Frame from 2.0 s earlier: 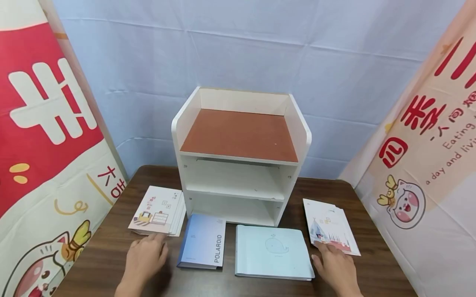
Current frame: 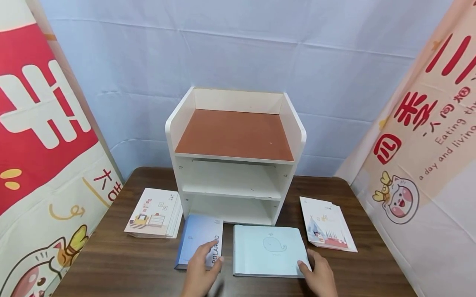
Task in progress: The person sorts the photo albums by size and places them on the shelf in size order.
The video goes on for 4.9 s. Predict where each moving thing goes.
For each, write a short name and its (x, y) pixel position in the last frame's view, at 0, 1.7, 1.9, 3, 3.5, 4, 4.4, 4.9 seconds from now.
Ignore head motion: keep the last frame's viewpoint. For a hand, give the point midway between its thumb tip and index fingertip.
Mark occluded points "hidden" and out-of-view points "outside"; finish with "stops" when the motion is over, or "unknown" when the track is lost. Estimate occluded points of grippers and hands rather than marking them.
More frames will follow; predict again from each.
light blue whale photo album: (271, 251) (271, 251) (270, 251) (271, 248) (271, 246) (268, 244) (265, 243) (261, 241)
left hand: (225, 248) (247, 257) (244, 255) (246, 253) (244, 254) (239, 253) (234, 252) (229, 249)

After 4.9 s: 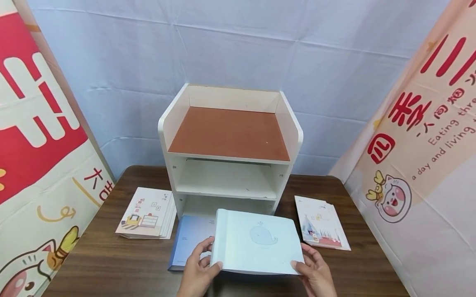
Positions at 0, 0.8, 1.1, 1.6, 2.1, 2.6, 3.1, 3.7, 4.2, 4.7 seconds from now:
light blue whale photo album: (257, 242) (250, 233) (246, 228) (245, 219) (243, 213) (242, 207) (241, 202) (240, 194) (240, 186) (237, 174)
left hand: (224, 250) (213, 243) (210, 239) (206, 233) (203, 225) (199, 218) (196, 213) (192, 205) (191, 197) (188, 185)
right hand: (302, 253) (295, 240) (292, 234) (291, 225) (291, 218) (292, 213) (294, 209) (295, 202) (296, 194) (292, 181)

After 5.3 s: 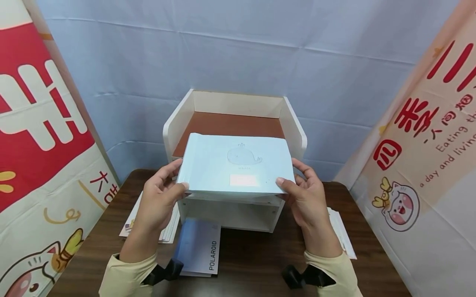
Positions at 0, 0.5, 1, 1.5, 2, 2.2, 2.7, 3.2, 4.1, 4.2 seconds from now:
light blue whale photo album: (235, 163) (235, 156) (234, 150) (236, 143) (236, 140) stops
left hand: (190, 172) (190, 163) (190, 156) (194, 147) (195, 141) (197, 139) (201, 137) (206, 137) (211, 144) (211, 140)
right hand: (290, 170) (286, 163) (284, 154) (282, 145) (281, 139) (280, 138) (277, 137) stops

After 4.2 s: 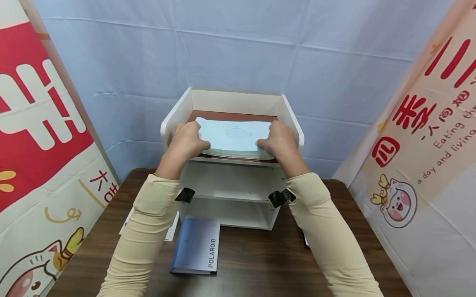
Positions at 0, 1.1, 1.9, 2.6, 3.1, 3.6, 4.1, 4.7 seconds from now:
left hand: (209, 138) (206, 157) (195, 185) (190, 203) (182, 209) (174, 215) (167, 221) (153, 225)
right hand: (270, 136) (255, 150) (242, 188) (231, 207) (228, 214) (224, 223) (219, 226) (203, 228)

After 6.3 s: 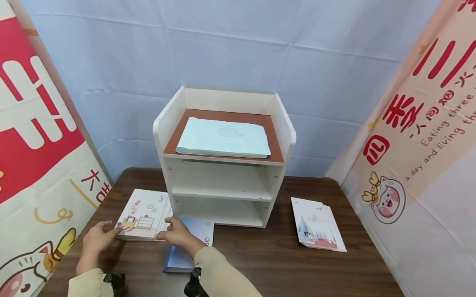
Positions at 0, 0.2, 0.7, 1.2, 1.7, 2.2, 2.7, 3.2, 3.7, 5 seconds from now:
stack of white booklets with yellow armchair cover: (145, 214) (144, 214) (144, 212) (145, 211) (145, 210) (144, 209) (143, 213) (139, 213) (137, 213) (135, 223)
left hand: (121, 224) (120, 225) (122, 226) (125, 227) (127, 227) (124, 224) (127, 227) (121, 228) (121, 228) (117, 242)

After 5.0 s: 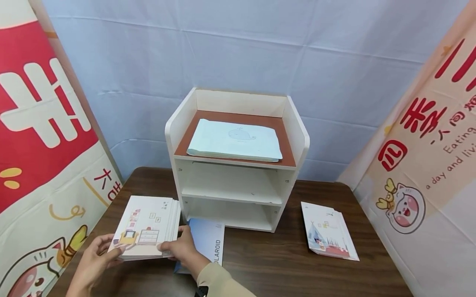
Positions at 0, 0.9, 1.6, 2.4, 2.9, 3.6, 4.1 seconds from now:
stack of white booklets with yellow armchair cover: (147, 227) (143, 237) (148, 239) (165, 235) (172, 236) (184, 234) (194, 232)
left hand: (127, 241) (119, 254) (126, 257) (143, 254) (150, 253) (162, 254) (171, 252)
right hand: (173, 238) (171, 250) (179, 252) (195, 250) (202, 252) (215, 251) (224, 248)

